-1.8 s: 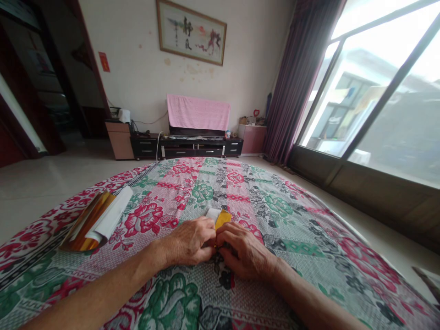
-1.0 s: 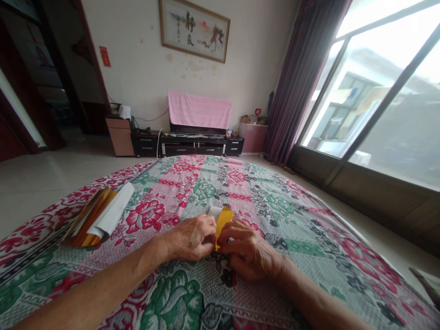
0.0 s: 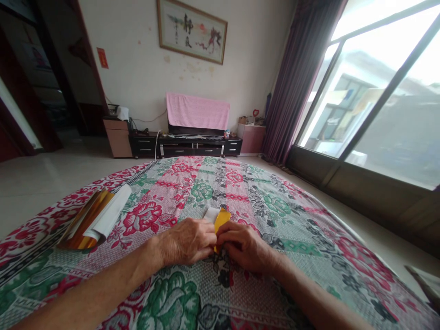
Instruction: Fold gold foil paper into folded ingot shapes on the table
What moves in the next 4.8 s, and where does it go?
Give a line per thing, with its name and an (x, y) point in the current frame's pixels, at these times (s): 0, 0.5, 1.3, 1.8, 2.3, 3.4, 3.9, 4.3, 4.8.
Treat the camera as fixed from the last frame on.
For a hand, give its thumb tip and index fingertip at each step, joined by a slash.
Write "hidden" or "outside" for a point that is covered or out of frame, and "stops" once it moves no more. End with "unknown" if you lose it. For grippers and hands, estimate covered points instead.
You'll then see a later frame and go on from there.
left hand: (214, 250)/(210, 250) (212, 249)/(208, 249) (198, 243)/(210, 251) (197, 244)/(206, 254) (196, 244)/(205, 254) (203, 240)/(206, 243) (202, 239)/(207, 240) (203, 238)/(210, 244) (202, 240)/(208, 247)
right hand: (230, 245)/(217, 249) (229, 252)/(218, 252) (223, 246)/(217, 248) (220, 238)/(216, 242) (217, 236)/(214, 241) stops

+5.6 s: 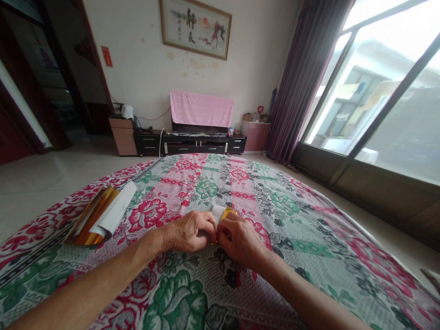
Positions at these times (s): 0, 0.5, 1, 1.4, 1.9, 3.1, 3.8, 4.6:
left hand: (207, 238)/(215, 246) (213, 241)/(216, 246) (215, 242)/(218, 246) (216, 243)/(219, 247) (215, 244)/(218, 247) (215, 244)/(218, 248) (211, 245)/(213, 249) (209, 241)/(212, 247)
right hand: (222, 233)/(221, 239) (223, 233)/(221, 239) (232, 234)/(227, 240) (229, 235)/(227, 239) (226, 234)/(227, 241) (226, 234)/(226, 238) (224, 233)/(218, 238) (221, 238)/(218, 238)

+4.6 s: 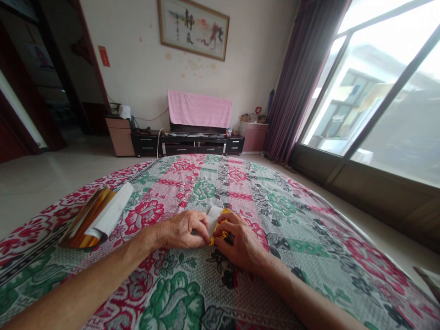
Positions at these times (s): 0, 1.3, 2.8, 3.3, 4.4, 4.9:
left hand: (206, 242)/(210, 248) (204, 239)/(204, 241) (207, 240)/(203, 240) (208, 241)/(208, 241) (213, 245)/(217, 249) (214, 246)/(219, 250)
right hand: (218, 239)/(215, 239) (218, 240)/(216, 238) (220, 235)/(221, 240) (220, 235)/(221, 239) (222, 233)/(220, 238) (228, 228)/(221, 234)

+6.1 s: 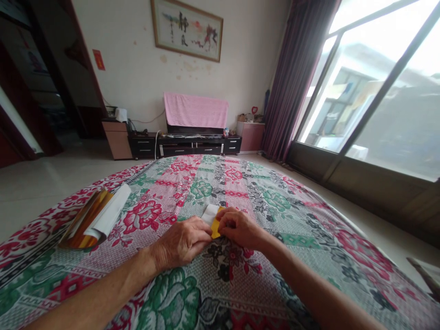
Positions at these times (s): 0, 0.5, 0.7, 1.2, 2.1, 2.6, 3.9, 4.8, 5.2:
left hand: (209, 242)/(216, 245) (204, 246)/(214, 249) (203, 245)/(214, 248) (204, 246)/(215, 247) (203, 247)/(217, 247) (194, 242)/(205, 247) (208, 248)/(220, 245) (205, 243)/(218, 242) (199, 230)/(207, 233)
right hand: (223, 229)/(220, 231) (213, 232)/(217, 230) (214, 233)/(216, 230) (224, 230)/(220, 230) (220, 231)/(218, 234) (221, 231)/(219, 233) (220, 231)/(218, 234) (230, 215)/(225, 206) (237, 227)/(230, 218)

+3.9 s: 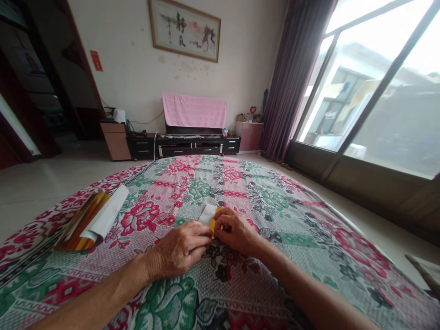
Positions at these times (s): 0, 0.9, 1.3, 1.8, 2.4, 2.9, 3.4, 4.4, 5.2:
small folded gold and white foil paper: (210, 218) (214, 222) (216, 225) (214, 225) (217, 227) (213, 226) (214, 228) (209, 227) (207, 226)
left hand: (205, 248)/(217, 245) (202, 243)/(215, 242) (197, 231)/(205, 234) (204, 237)/(205, 236) (206, 236)/(205, 232) (203, 231)/(206, 231) (204, 233)/(207, 234) (210, 239)/(204, 236) (195, 245)/(202, 247)
right hand: (218, 231)/(216, 234) (228, 215)/(223, 206) (235, 227)/(228, 218) (228, 222)/(221, 208) (231, 230)/(219, 211) (222, 232)/(214, 218) (235, 234)/(222, 233) (216, 260)/(209, 251) (215, 249)/(211, 253)

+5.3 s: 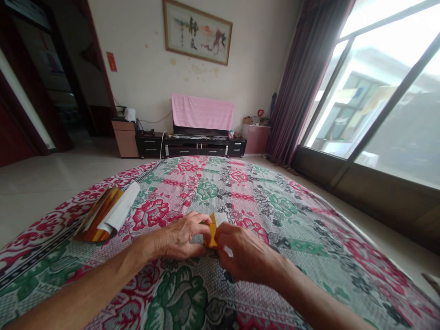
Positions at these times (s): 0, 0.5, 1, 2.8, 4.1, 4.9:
small folded gold and white foil paper: (217, 226) (218, 228) (220, 230) (220, 231) (221, 232) (223, 241)
left hand: (207, 250)/(212, 248) (212, 246)/(215, 248) (216, 243)/(211, 245) stops
right hand: (224, 250)/(220, 253) (235, 252)/(220, 258) (244, 256)/(221, 262) (239, 262)/(225, 266) (238, 256)/(235, 271) (216, 218)/(214, 217)

